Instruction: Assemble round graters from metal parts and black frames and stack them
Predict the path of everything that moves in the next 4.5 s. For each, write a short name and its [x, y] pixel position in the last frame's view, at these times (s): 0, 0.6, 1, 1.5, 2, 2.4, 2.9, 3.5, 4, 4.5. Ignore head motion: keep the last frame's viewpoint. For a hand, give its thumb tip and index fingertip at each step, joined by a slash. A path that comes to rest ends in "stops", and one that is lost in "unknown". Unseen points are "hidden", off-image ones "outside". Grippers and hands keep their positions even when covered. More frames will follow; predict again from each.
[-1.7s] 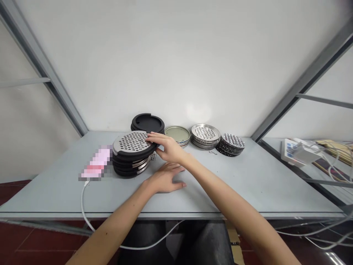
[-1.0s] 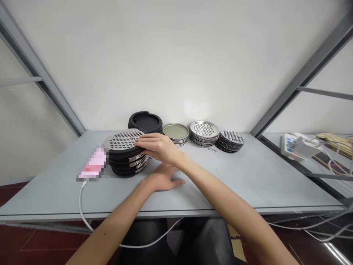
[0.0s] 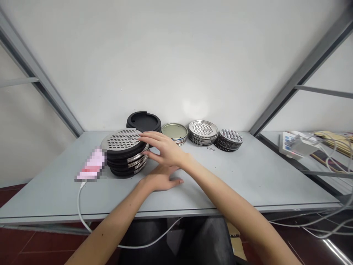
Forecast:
gold tin lid with printed underside: [174, 132] [174, 132] [174, 132] [174, 132] [175, 130] [175, 131] [183, 133] [191, 153] [184, 146] [188, 150]
left hand: [183, 182]/[185, 167] [181, 177]/[183, 166] [180, 157]/[182, 150] [173, 154]/[176, 151] [175, 156]/[178, 155] [176, 157]/[179, 155] [173, 150]/[170, 138] [179, 157]/[183, 155] [171, 146]/[172, 144] [177, 154]/[180, 151]
right hand: [146, 152]/[137, 141] [197, 149]/[193, 149] [196, 152]/[191, 152] [189, 146]/[184, 142] [179, 138]/[176, 138] [178, 139]/[176, 139] [197, 129]/[194, 125] [204, 145]/[198, 144] [199, 141]/[194, 139] [204, 136]/[197, 138]

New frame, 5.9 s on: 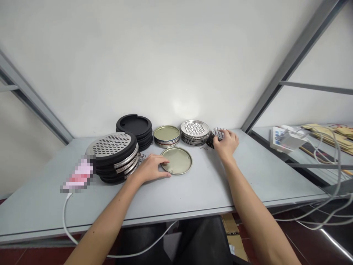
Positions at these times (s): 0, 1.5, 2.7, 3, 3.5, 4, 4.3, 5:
gold tin lid with printed underside: [176, 160] [176, 161] [177, 164] [177, 164] [177, 164] [176, 161] [176, 158] [173, 147]
perforated disc with orange printed underside: [221, 133] [223, 127] [178, 148] [178, 148] [176, 149] [187, 141] [191, 137] [201, 129]
left hand: [170, 176]/[171, 165] [172, 172]/[170, 166] [167, 154]/[167, 154] [167, 153]/[167, 154] [167, 154]/[167, 154] [173, 172]/[173, 167] [174, 166]/[177, 167] [163, 149]/[163, 147]
right hand: [217, 136]/[219, 131] [226, 129]/[227, 129] [189, 139]/[186, 139] [187, 140]/[185, 139] [186, 143]/[184, 139] [196, 138]/[195, 136] [204, 134]/[203, 131] [209, 131]/[210, 130]

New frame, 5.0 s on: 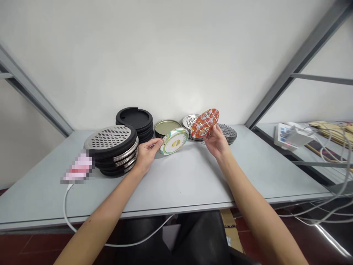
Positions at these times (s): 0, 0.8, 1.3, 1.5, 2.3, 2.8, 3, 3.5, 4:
gold tin lid with printed underside: [174, 141] [178, 157] stops
perforated disc with orange printed underside: [205, 124] [180, 145] [180, 149] [180, 151] [181, 153] stops
left hand: [164, 142]/[164, 141] [166, 159]/[170, 149] [168, 157]/[170, 158] [169, 158]/[170, 157] [169, 160]/[171, 156] [168, 160]/[170, 159] stops
right hand: [213, 125]/[213, 124] [191, 142]/[190, 140] [191, 148]/[192, 146] [193, 151]/[189, 137] [194, 157]/[191, 152] [192, 158]/[187, 149] [193, 157]/[187, 149] [190, 153]/[188, 147] [189, 154]/[187, 146]

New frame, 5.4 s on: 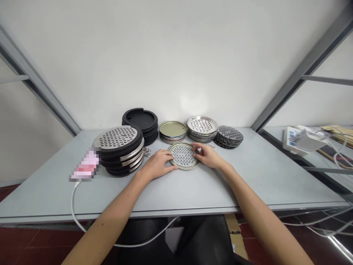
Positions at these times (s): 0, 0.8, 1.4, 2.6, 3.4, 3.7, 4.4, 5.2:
left hand: [177, 168]/[176, 160] [177, 167]/[178, 162] [177, 166]/[178, 163] [178, 171]/[181, 164] [176, 166]/[178, 164] [177, 168]/[177, 163] [178, 169]/[178, 153] [181, 174]/[177, 151]
right hand: [194, 155]/[190, 146] [193, 152]/[191, 146] [194, 149]/[191, 145] [195, 147]/[192, 144] [194, 148]/[192, 145] [193, 149]/[191, 146] [193, 149]/[190, 150] [188, 151]/[186, 150]

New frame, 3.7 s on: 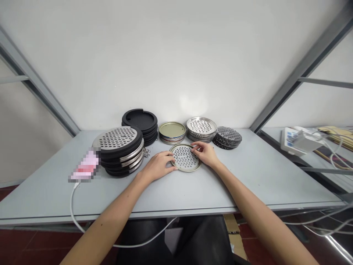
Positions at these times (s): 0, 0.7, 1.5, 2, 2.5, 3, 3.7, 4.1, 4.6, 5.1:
gold tin lid with printed underside: [185, 158] [186, 158] [182, 161] [182, 161] [188, 166] [187, 169] stops
perforated disc with orange printed underside: [185, 158] [186, 158] [182, 161] [182, 161] [188, 166] [186, 169] stops
left hand: [176, 168]/[176, 164] [178, 169]/[178, 153] [180, 175]/[177, 151] [177, 162]/[175, 153] [177, 159]/[177, 156] [184, 182]/[182, 152] [184, 190]/[182, 153] stops
right hand: [192, 150]/[191, 146] [192, 150]/[190, 150] [187, 152]/[185, 150] [194, 148]/[191, 148] [189, 154]/[186, 154] [185, 156]/[183, 155] [190, 156]/[183, 156] [190, 157]/[182, 156] [192, 158]/[184, 149] [189, 157]/[182, 147]

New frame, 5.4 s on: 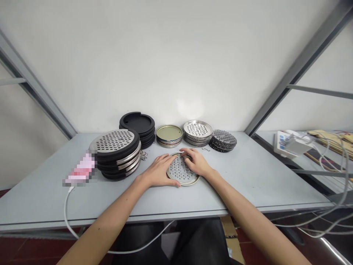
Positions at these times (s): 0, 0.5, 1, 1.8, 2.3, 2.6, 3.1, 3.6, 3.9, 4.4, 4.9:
gold tin lid with printed underside: [183, 169] [183, 169] [183, 169] [182, 169] [181, 166] [182, 162] stops
perforated disc with orange printed underside: [182, 169] [182, 169] [182, 169] [181, 169] [181, 165] [182, 162] stops
left hand: [180, 188]/[178, 156] [180, 189]/[178, 156] [180, 188]/[177, 156] [179, 185]/[177, 158] [176, 182]/[176, 154] [174, 175]/[176, 156] [176, 176]/[177, 157] [177, 170]/[178, 158] [176, 167]/[179, 158] stops
right hand: [186, 159]/[179, 151] [183, 159]/[179, 155] [181, 159]/[180, 156] [185, 154]/[182, 149] [186, 155]/[184, 152] [189, 152]/[187, 151] [199, 144]/[197, 139] [197, 145]/[196, 138] [200, 144]/[195, 137] [204, 144]/[197, 135] [201, 145]/[196, 138]

